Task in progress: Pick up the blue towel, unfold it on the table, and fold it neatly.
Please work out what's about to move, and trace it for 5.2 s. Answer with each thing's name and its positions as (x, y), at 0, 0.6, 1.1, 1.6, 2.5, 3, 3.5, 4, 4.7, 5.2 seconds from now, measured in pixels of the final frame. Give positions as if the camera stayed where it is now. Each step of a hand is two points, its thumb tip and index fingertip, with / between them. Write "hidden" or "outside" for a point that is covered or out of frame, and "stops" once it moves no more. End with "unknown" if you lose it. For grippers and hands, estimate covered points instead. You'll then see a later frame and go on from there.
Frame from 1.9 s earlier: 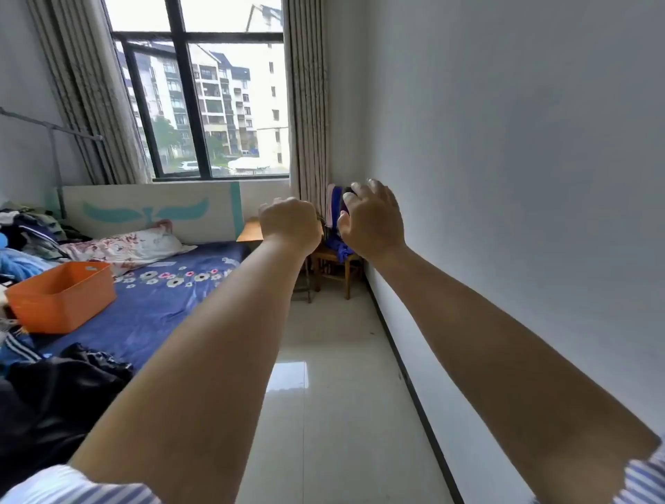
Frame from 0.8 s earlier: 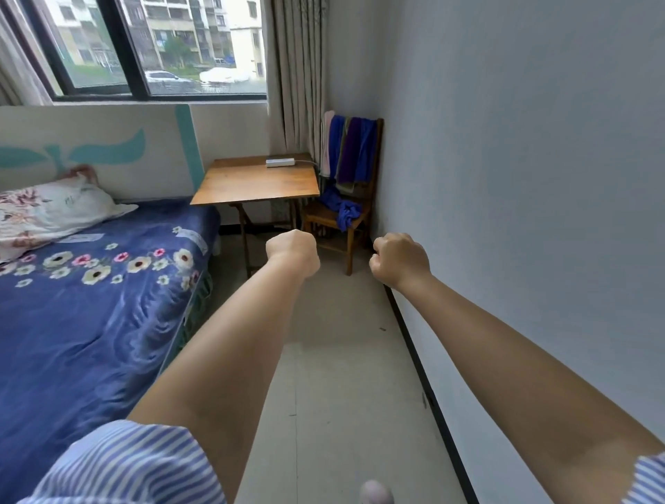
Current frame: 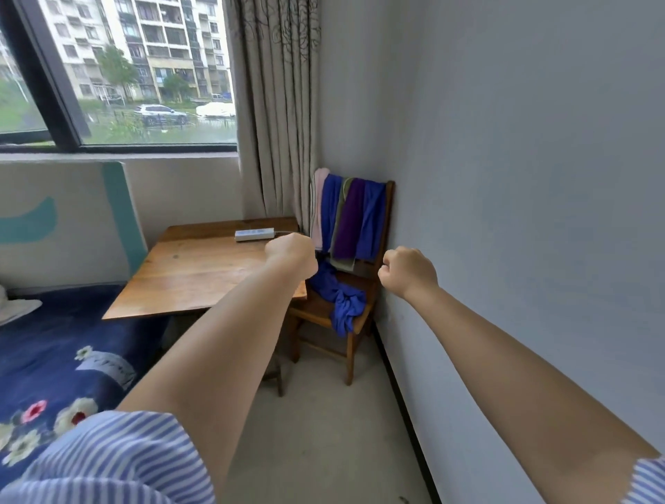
blue towel: (371, 220) (371, 220) (371, 220) (371, 220) (377, 211) (368, 163) (285, 167) (179, 224) (169, 246) (191, 288)
left hand: (304, 257)/(302, 256) (325, 195)/(325, 199) (339, 176)/(338, 181) (360, 180)/(358, 187) (368, 175)/(368, 178) (357, 127)/(358, 127) (263, 131)/(267, 132) (153, 177)/(154, 183) (156, 213)/(154, 211) (174, 268)/(176, 273)
right hand: (389, 262)/(390, 266) (374, 196)/(374, 200) (377, 180)/(379, 184) (379, 185)/(383, 186) (388, 183)/(387, 184) (377, 132)/(376, 131) (295, 133)/(292, 134) (201, 174)/(198, 176) (194, 219)/(192, 219) (222, 271)/(222, 273)

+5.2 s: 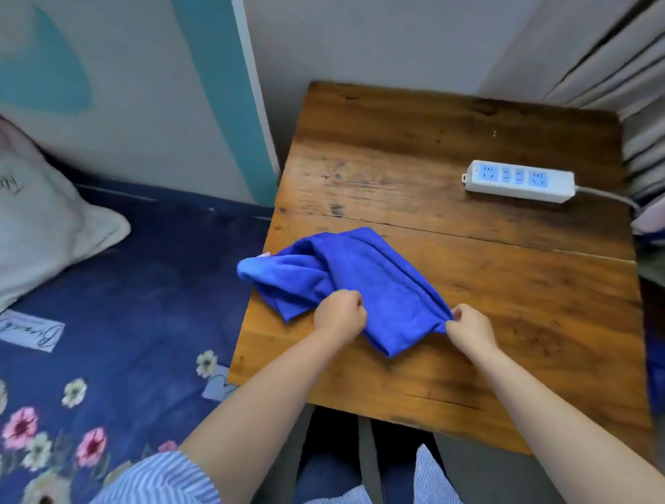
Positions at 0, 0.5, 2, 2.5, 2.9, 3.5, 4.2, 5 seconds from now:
blue towel: (359, 279) (350, 276) (359, 250) (370, 252) (371, 259) (389, 243) (372, 274) (370, 215)
left hand: (354, 304)/(354, 307) (313, 276)/(306, 281) (253, 317)/(256, 325) (307, 265)/(305, 270) (313, 277)/(307, 278) (282, 272)/(282, 284) (301, 285)/(299, 294) (293, 114)/(297, 108)
right hand: (452, 327)/(447, 322) (392, 303)/(402, 287) (394, 280)/(407, 288) (412, 301)/(415, 309) (420, 301)/(420, 306) (508, 290)/(500, 286) (457, 346)/(450, 352) (540, 175)/(533, 175)

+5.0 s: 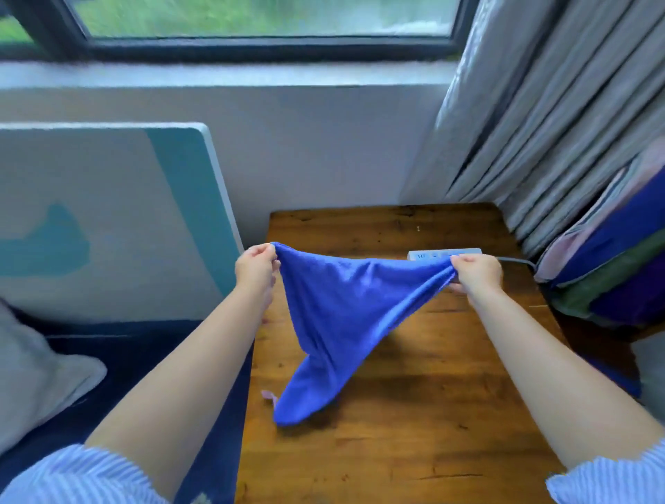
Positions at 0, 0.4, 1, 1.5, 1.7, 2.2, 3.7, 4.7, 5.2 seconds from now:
blue towel: (343, 312) (338, 168) (354, 342) (361, 387) (363, 383) (367, 374) (355, 385) (356, 375) (353, 372)
left hand: (271, 249)/(276, 247) (203, 146)/(205, 139) (260, 397)/(259, 400) (274, 476)/(260, 484) (295, 391)/(292, 401) (312, 310)/(310, 308) (244, 320)/(248, 322) (319, 301)/(325, 301) (290, 299)/(286, 306)
right hand: (452, 259)/(448, 259) (463, 111)/(452, 130) (445, 368)/(443, 377) (462, 436)/(464, 437) (437, 380)/(439, 387) (399, 297)/(395, 291) (394, 365)/(393, 365) (377, 307)/(371, 308) (377, 303)/(373, 306)

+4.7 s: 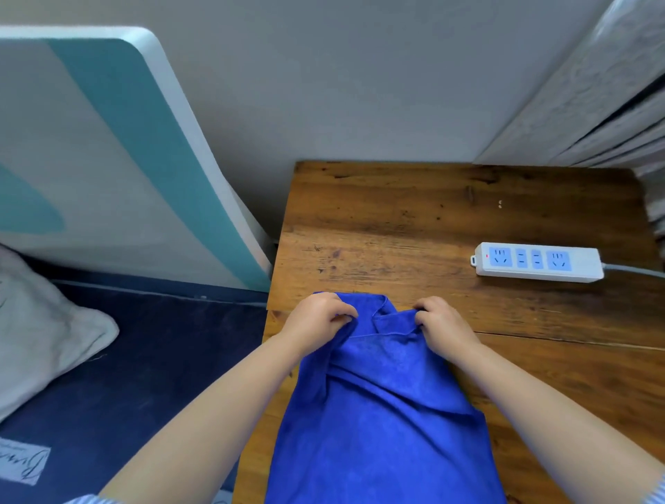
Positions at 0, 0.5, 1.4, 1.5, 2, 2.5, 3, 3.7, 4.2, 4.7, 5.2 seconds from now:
blue towel: (382, 416) (379, 408) (380, 418) (382, 403) (447, 251) (373, 329) (373, 210) (372, 360) (368, 390) stops
left hand: (345, 313)/(354, 309) (310, 296)/(304, 301) (256, 295)/(271, 289) (246, 297)/(254, 288) outside/(72, 75) (66, 138)/(123, 119) (38, 37)/(91, 31) (232, 417)/(245, 411) (237, 478)/(252, 464) (273, 425)/(280, 424) (352, 306)/(351, 281)
right hand: (423, 321)/(415, 317) (425, 316)/(418, 316) (513, 319)/(510, 321) (557, 322)/(552, 321) unknown

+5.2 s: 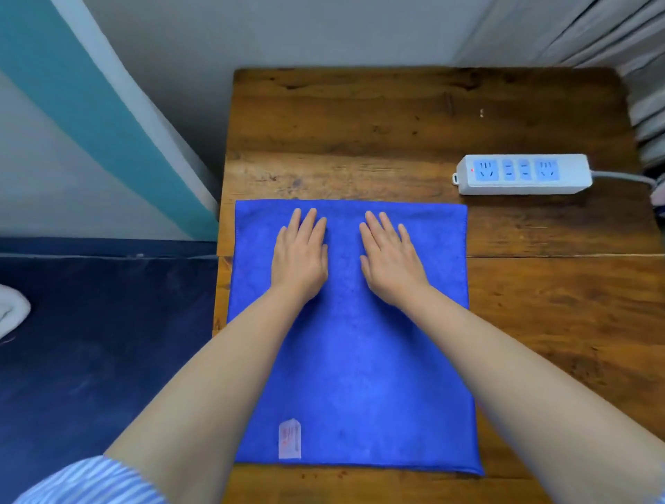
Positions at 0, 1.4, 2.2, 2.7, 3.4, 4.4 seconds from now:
blue towel: (351, 335) (352, 344) (349, 398) (349, 382) (346, 369) (346, 369)
left hand: (322, 241)/(318, 213) (219, 247)/(221, 245) (166, 471)/(189, 458) (209, 451)/(223, 429) (309, 365)/(306, 327) (342, 363)/(328, 321)
right hand: (362, 253)/(362, 218) (490, 253)/(484, 247) outside (498, 499)/(484, 493) (361, 377)/(357, 338) (449, 421)/(485, 391)

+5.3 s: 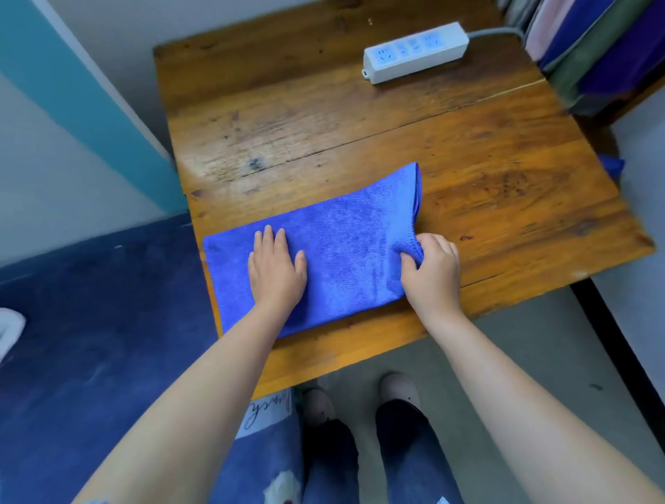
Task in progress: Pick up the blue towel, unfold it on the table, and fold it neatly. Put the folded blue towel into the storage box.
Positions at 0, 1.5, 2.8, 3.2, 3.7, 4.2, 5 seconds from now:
blue towel: (324, 258) (271, 277) (266, 277) (264, 277) (276, 303) outside hidden
left hand: (297, 250)/(276, 227) (220, 311)/(198, 290) (279, 352)/(259, 322) (270, 343)/(254, 317) (259, 430)/(260, 404) outside unknown
right hand: (411, 253)/(413, 247) (301, 349)/(281, 338) (359, 341)/(333, 321) (338, 306)/(332, 318) (334, 297)/(318, 291) outside unknown

